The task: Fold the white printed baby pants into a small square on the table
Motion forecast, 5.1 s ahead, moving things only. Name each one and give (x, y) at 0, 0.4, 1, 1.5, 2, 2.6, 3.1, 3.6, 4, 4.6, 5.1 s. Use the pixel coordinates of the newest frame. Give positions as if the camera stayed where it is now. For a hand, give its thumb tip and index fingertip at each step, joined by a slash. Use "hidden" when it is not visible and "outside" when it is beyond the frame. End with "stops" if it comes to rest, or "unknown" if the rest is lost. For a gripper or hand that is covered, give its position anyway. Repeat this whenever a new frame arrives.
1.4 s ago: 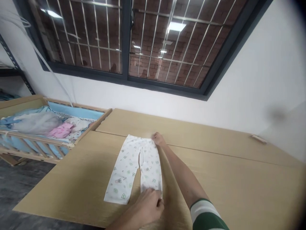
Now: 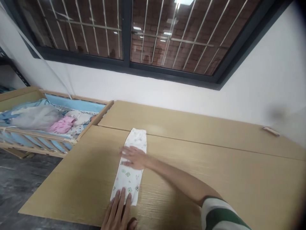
white printed baby pants: (131, 167) (131, 167) (135, 178) (139, 173) (140, 162) (141, 154) (141, 154) (141, 158) (142, 171) (140, 161) (138, 162)
left hand: (132, 214)/(130, 195) (130, 213)/(131, 195) outside/(128, 220) (123, 199)/(129, 191) (133, 143)/(135, 143) (139, 170)/(136, 162) (139, 176)/(135, 164) (129, 166)/(131, 168) (128, 178)/(131, 174) (131, 160)/(127, 153) (140, 168)/(137, 153)
right hand: (123, 163)/(118, 153) (132, 131)/(131, 123) outside/(132, 217) (148, 200)/(146, 198) (147, 148)/(146, 149) (135, 162)/(130, 151) (137, 142)/(135, 134) (146, 174)/(142, 166) (150, 172)/(148, 168) (147, 155)/(149, 147) (139, 164)/(139, 149)

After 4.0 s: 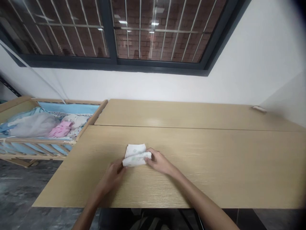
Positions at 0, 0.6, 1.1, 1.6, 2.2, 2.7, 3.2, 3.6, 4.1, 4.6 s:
white printed baby pants: (136, 155) (135, 148) (133, 149) (137, 147) (137, 146) (137, 146) (137, 148) (132, 160) (126, 158) (126, 157)
left hand: (127, 166)/(129, 162) (129, 150)/(124, 145) (138, 156)/(134, 144) (136, 155)/(134, 147) (136, 154)/(135, 146) (133, 154)/(135, 148) (131, 156)/(135, 150) (122, 168)/(131, 161) (120, 169)/(124, 161) (123, 162)/(124, 162)
right hand: (146, 157)/(144, 155) (143, 144)/(144, 137) (136, 153)/(135, 140) (143, 150)/(143, 138) (143, 149)/(143, 139) unknown

